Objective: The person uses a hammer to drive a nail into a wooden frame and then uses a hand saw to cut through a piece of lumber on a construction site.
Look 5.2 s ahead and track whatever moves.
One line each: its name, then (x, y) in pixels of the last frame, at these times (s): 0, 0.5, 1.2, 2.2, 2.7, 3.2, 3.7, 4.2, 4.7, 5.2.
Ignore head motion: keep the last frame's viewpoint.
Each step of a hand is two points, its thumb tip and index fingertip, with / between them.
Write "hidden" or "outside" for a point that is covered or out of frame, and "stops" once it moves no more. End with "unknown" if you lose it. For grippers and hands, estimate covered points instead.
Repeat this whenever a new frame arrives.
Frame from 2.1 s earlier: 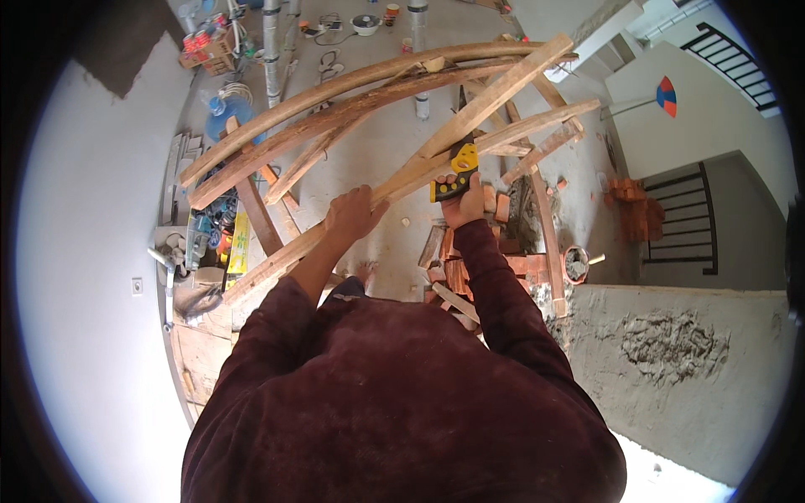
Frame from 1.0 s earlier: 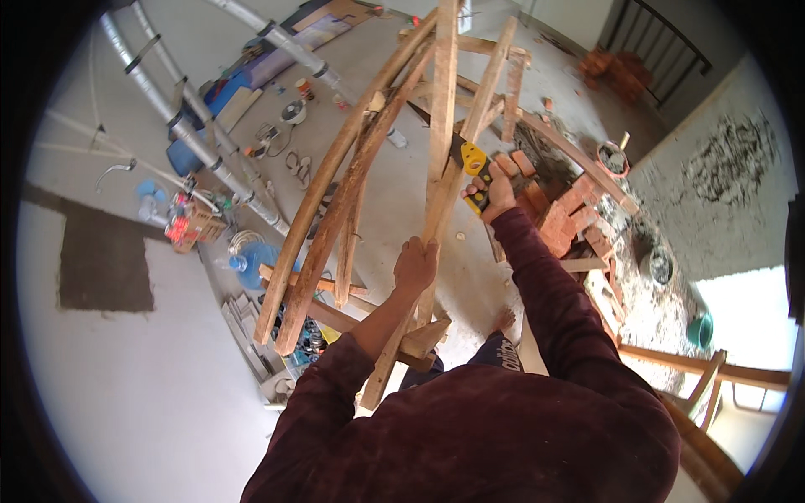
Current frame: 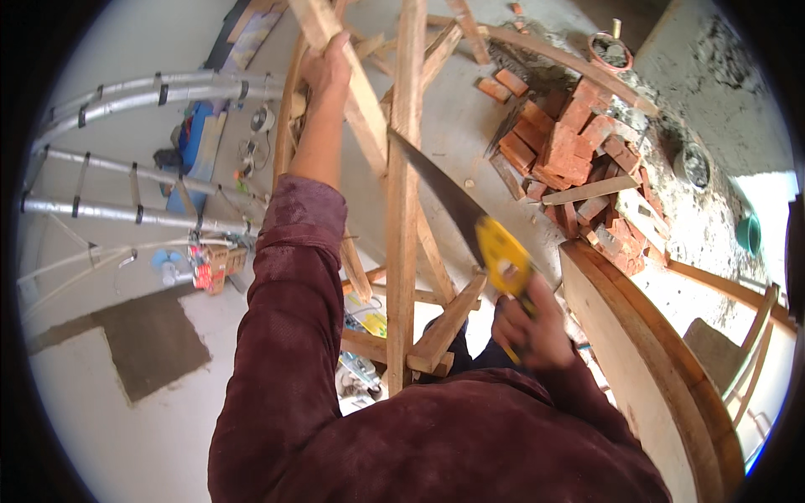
hand saw with yellow and black handle: (478, 229) (454, 221) (461, 217) (476, 229) (471, 223) (513, 232) (564, 341) (501, 343) (468, 358) (488, 366)
loose pale piece of lumber: (375, 141) (372, 152) (378, 149) (383, 167) (379, 169) (389, 162) (365, 223) stops
wooden trestle frame with long beams: (358, 195) (358, 195) (358, 195) (358, 195) (358, 195) (358, 195) (358, 195) (358, 195) (325, 247) (354, 246)
left hand: (347, 30)/(336, 40) (338, 32)/(327, 39) (356, 19)/(340, 29) (340, 20)/(329, 37) (339, 22)/(319, 38) (356, 8)/(321, 17) (372, 250)/(367, 238) (290, 307)/(284, 300) (286, 272)/(308, 261) (301, 285)/(318, 284)
right hand: (534, 259)/(503, 267) (508, 249)/(476, 263) (515, 237)/(481, 253) (534, 258)/(493, 263) (524, 243)/(485, 249) (578, 282)/(534, 278) (570, 361)/(568, 366) (471, 368)/(504, 349) (422, 387)/(467, 373) (449, 393)/(491, 382)

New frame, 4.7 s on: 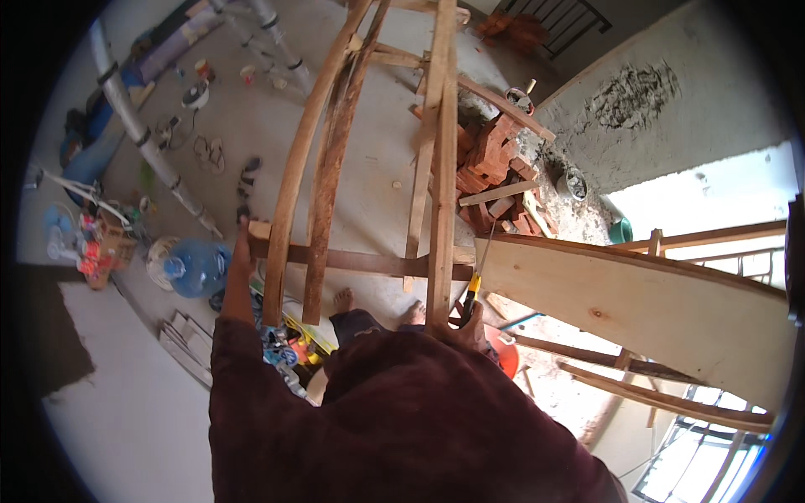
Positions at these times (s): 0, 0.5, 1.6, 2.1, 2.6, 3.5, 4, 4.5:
hand saw with yellow and black handle: (477, 277) (493, 283) (539, 288) (548, 289) (573, 210) (557, 166) (550, 164) (556, 180)
loose pale piece of lumber: (429, 119) (429, 119) (429, 119) (429, 119) (429, 119) (429, 119) (513, 131) (529, 137)
wooden trestle frame with long beams: (377, 145) (387, 162) (486, 149) (499, 158) (491, 174) (493, 152) stops
left hand: (244, 217)/(262, 215) (275, 222)/(291, 227) (406, 225)/(401, 229) (443, 255)/(424, 231) (435, 254)/(414, 229) (488, 133)/(475, 122) (509, 117)/(498, 127) (531, 125)/(519, 144)
right hand: (435, 320)/(467, 305) (457, 328)/(492, 306) (522, 316)/(531, 309) (531, 317)/(544, 309) (575, 254)/(580, 243) (563, 202)/(564, 197) (563, 208)/(564, 197) (560, 225)/(564, 214)

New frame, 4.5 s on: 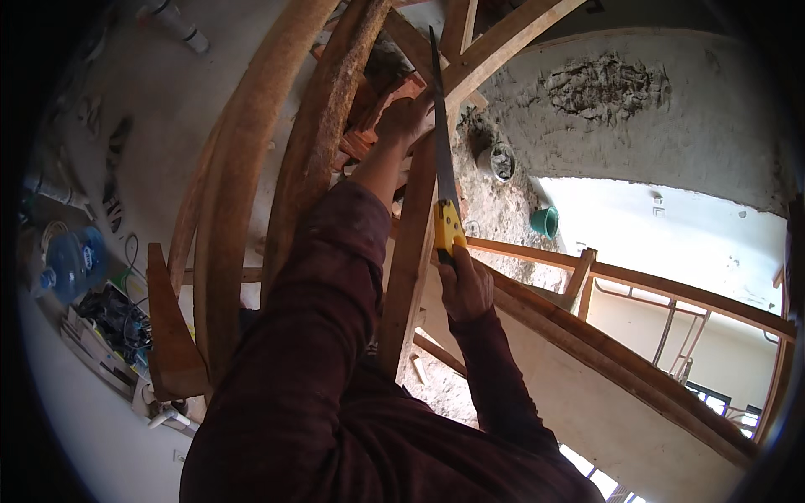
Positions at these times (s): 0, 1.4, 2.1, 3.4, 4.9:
hand saw with yellow and black handle: (447, 189) (443, 183) (445, 116) (451, 179) (455, 158)
loose pale piece of lumber: (434, 101) (421, 97) (438, 98) (416, 92) (427, 99)
left hand: (432, 90)/(412, 111) (418, 106)/(424, 90) (420, 110)/(425, 100) (401, 103)/(408, 86) (415, 104)/(418, 94)
right hand: (437, 266)/(448, 245) (446, 254)/(458, 231) (451, 191)/(454, 187) (472, 244)/(466, 243) (463, 230)/(467, 220)

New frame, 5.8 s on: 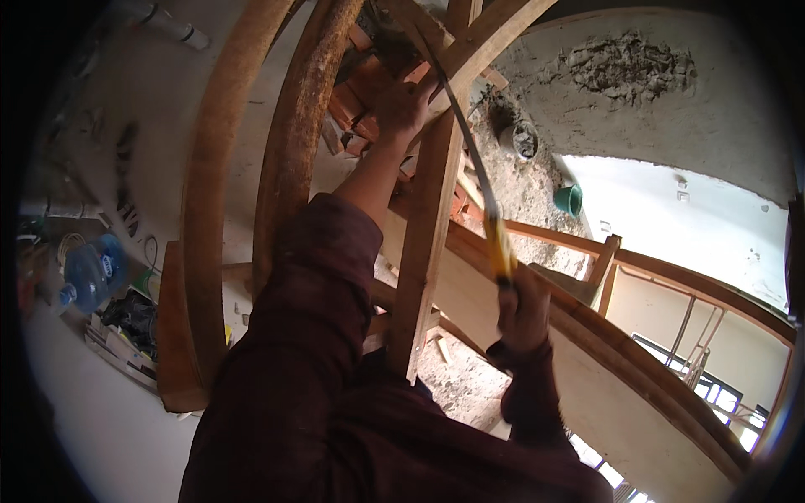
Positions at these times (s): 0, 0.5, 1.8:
hand saw with yellow and black handle: (489, 204) (480, 195) (477, 140)
right hand: (498, 264)/(498, 245) (501, 260)/(498, 244) (483, 214)/(483, 199)

